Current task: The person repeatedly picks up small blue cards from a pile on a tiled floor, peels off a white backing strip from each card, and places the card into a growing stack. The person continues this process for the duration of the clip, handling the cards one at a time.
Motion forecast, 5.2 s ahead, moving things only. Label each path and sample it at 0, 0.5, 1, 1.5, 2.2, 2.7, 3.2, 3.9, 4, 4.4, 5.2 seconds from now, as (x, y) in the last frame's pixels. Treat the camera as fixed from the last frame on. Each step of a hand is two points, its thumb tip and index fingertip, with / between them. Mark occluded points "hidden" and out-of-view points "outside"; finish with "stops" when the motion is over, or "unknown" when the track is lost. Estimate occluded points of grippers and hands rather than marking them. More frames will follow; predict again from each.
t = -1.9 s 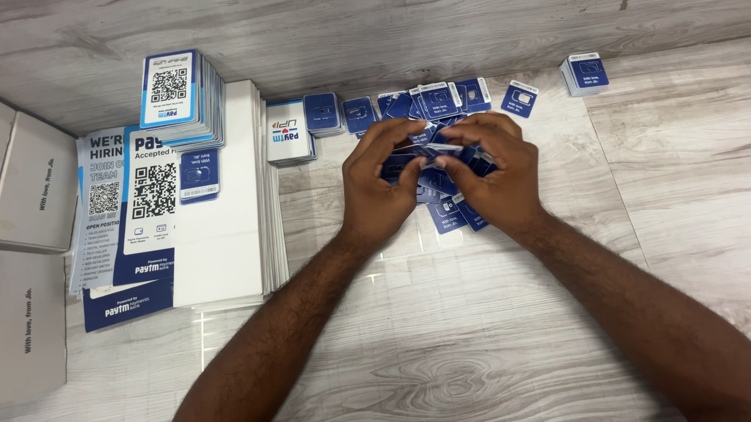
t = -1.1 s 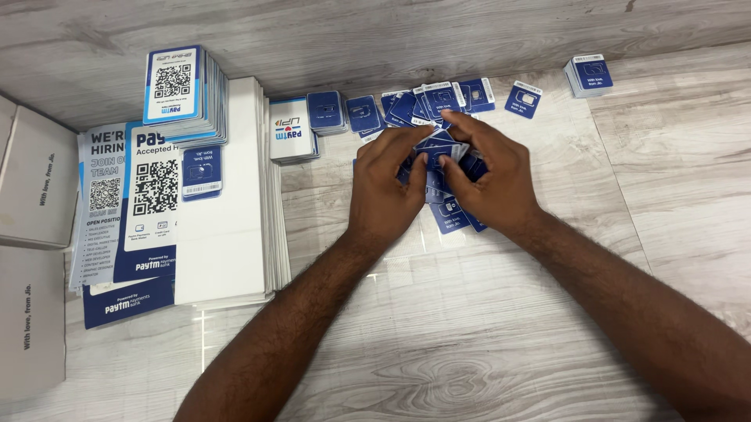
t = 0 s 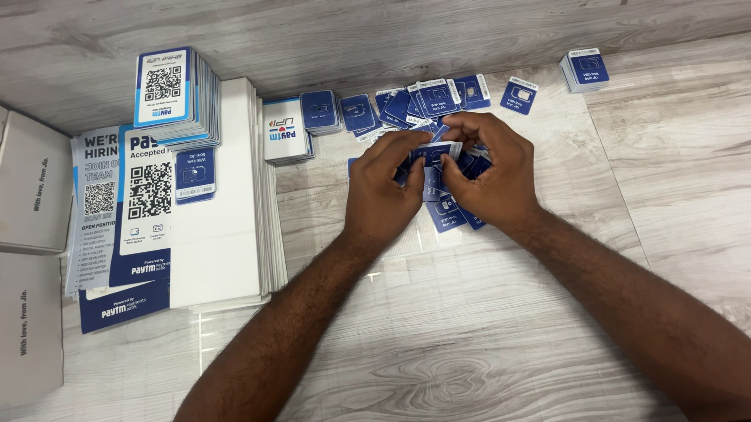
bunch of blue SIM cards: (435, 151) (433, 145) (435, 161) (435, 165) (426, 147) (540, 46) (584, 63) (590, 61) stops
left hand: (426, 160)/(432, 135) (426, 153)/(424, 110) (432, 157)/(421, 107) (434, 160)/(418, 107) (422, 143)/(425, 112) (421, 146)/(420, 118) (432, 158)/(433, 150) (407, 148)/(414, 137) (381, 161)/(388, 110) (428, 191)/(424, 120) (415, 158)/(416, 131)
right hand: (444, 155)/(448, 119) (428, 178)/(449, 124) (440, 199)/(442, 156) (442, 201)/(451, 120) (436, 175)/(447, 148) (566, 71)/(572, 68) (595, 81)/(598, 70) (575, 85)/(576, 59) (539, 134)/(543, 86) (451, 187)/(465, 136) (448, 147)/(451, 127)

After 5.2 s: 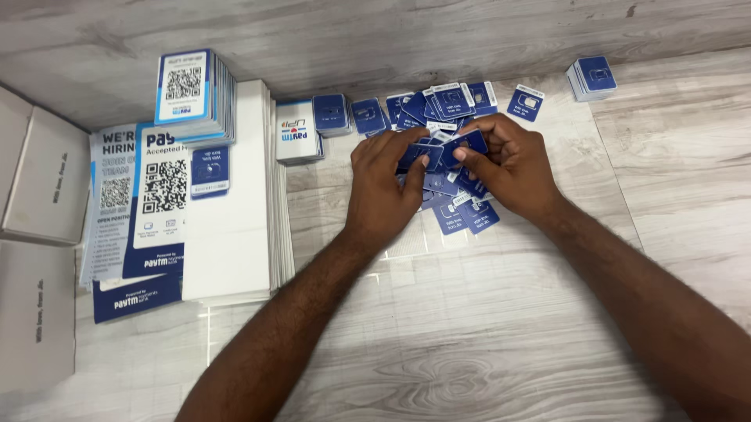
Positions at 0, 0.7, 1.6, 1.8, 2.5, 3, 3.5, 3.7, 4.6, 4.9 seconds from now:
bunch of blue SIM cards: (442, 154) (439, 156) (433, 141) (451, 141) (442, 155) (442, 156) (448, 152) (444, 157) (451, 156) (464, 138)
left hand: (425, 161)/(427, 134) (415, 163)/(429, 135) (414, 160)/(424, 121) (409, 151)/(411, 131) (441, 168)/(448, 116) (432, 164)/(436, 135) (434, 171)/(437, 138) (435, 171)/(439, 141) (433, 161)/(444, 136) (439, 156)/(427, 119)
right hand: (458, 151)/(461, 131) (447, 168)/(442, 136) (455, 164)/(436, 133) (463, 151)/(466, 126) (449, 163)/(446, 135) (461, 155)/(452, 137) (467, 146)/(467, 134) (451, 163)/(458, 138) (456, 165)/(451, 135) (467, 152)/(469, 140)

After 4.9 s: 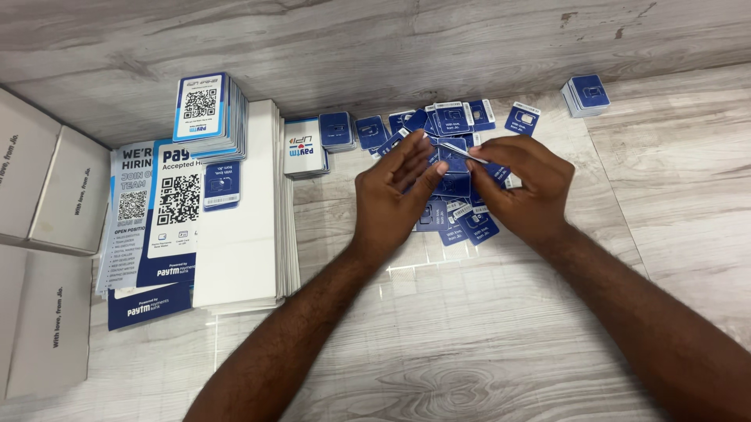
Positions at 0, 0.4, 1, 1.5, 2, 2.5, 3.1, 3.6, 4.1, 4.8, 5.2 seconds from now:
bunch of blue SIM cards: (462, 154) (450, 182) (516, 94) (588, 91) stops
left hand: (440, 170)/(429, 136) (443, 169)/(431, 125) (431, 163)/(425, 128) (424, 161)/(435, 155) (411, 192)/(399, 120) (427, 182)/(434, 158) (428, 173)/(432, 141) (431, 174)/(427, 135) (447, 189)/(437, 137) (436, 175)/(436, 146) (435, 179)/(450, 148)
right hand: (467, 167)/(469, 156) (453, 213)/(457, 179) (542, 102)/(539, 116) (602, 106)/(598, 103) (508, 152)/(519, 114) (460, 180)/(446, 158) (461, 176)/(461, 134) (463, 186)/(462, 151) (457, 201)/(451, 169) (471, 170)/(475, 158) (456, 187)/(454, 168)

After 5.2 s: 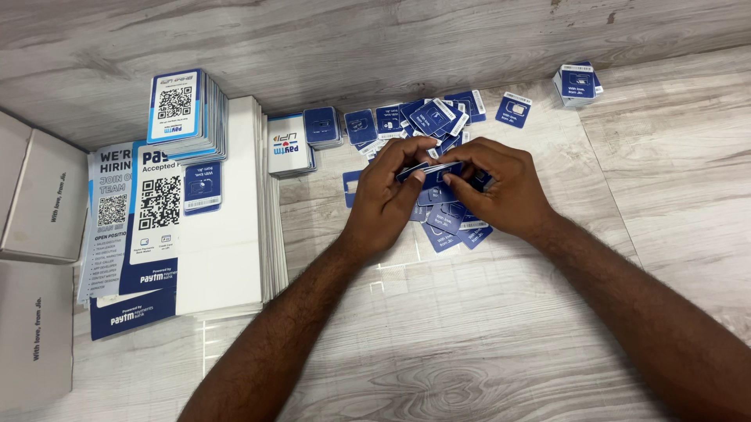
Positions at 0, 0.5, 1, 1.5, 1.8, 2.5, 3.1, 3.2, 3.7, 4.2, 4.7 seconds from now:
bunch of blue SIM cards: (429, 171) (434, 162) (438, 169) (439, 170) (445, 163) (442, 182) (434, 167) (441, 157) (577, 82) (576, 82) (583, 78)
left hand: (423, 173)/(436, 141) (412, 171)/(417, 155) (407, 172)/(429, 145) (425, 180)/(432, 132) (440, 173)/(426, 123) (433, 171)/(441, 141) (431, 164)/(436, 142) (432, 168)/(433, 139) (410, 160)/(421, 151) (410, 161)/(423, 155) (412, 163)/(423, 159)
right hand: (445, 181)/(442, 162) (456, 167)/(462, 155) (450, 176)/(450, 151) (450, 176)/(445, 148) (451, 176)/(453, 158) (444, 222)/(447, 179) (449, 187)/(456, 185) (462, 171)/(472, 174) (590, 95)/(589, 94) (562, 91)/(632, 58) (560, 90)/(623, 59)

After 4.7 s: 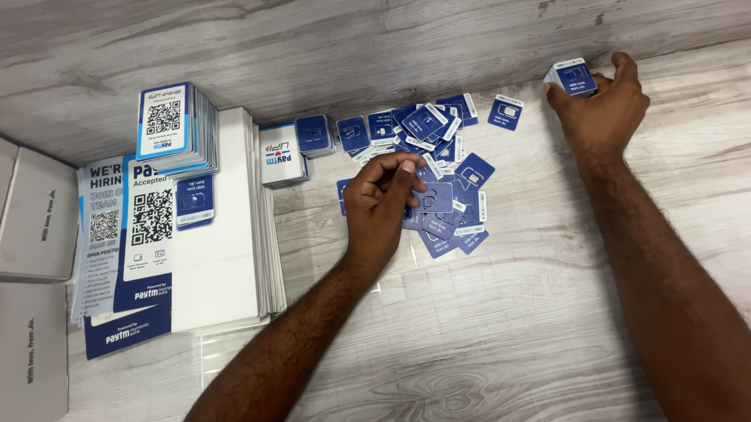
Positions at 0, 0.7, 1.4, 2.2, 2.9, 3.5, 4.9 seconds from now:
bunch of blue SIM cards: hidden hidden (417, 163) (417, 170) (403, 165) (400, 158) (574, 79)
left hand: (407, 167)/(418, 163) (424, 207)/(394, 133) (409, 178)/(400, 146) (403, 176)/(407, 154) (393, 162)/(393, 124) (395, 156)/(401, 128) (403, 202)/(365, 118)
right hand: (553, 89)/(614, 57) (425, 207)/(451, 125) (426, 174)/(420, 149) (420, 177)/(413, 151) (414, 206)/(410, 170) (415, 183)/(423, 170) (458, 213)/(454, 109)

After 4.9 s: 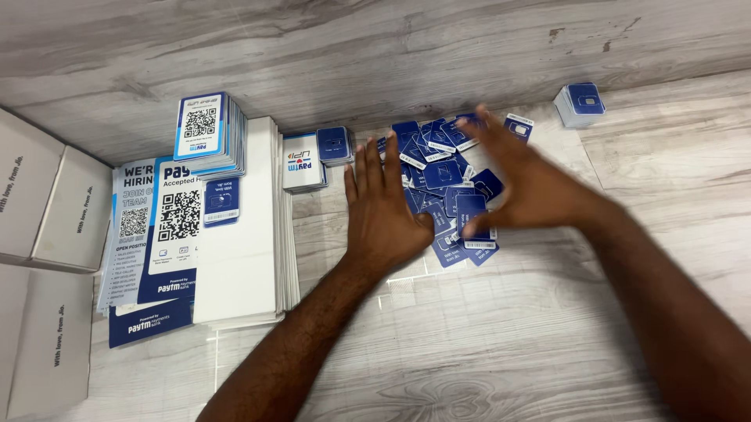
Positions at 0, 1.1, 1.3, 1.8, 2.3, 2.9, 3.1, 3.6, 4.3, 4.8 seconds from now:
bunch of blue SIM cards: hidden (434, 165) (433, 172) (432, 185) (435, 190) (439, 185) (435, 187) (429, 192) (437, 190) (432, 187)
left hand: (418, 214)/(386, 134) (426, 183)/(401, 150) (427, 183)/(417, 154) (429, 192)/(425, 152) (434, 200)/(429, 152) (430, 196)/(433, 167) (430, 197)/(431, 166) (428, 196)/(427, 165) (425, 196)/(437, 173) (426, 192)/(428, 173)
right hand: (470, 227)/(470, 128) (458, 172)/(454, 158) (455, 173)/(447, 161) (444, 196)/(439, 156) (443, 193)/(440, 175) (452, 185)/(442, 163) (452, 186)/(436, 169) (455, 188)/(437, 176) (461, 185)/(447, 177) (457, 180)/(458, 170)

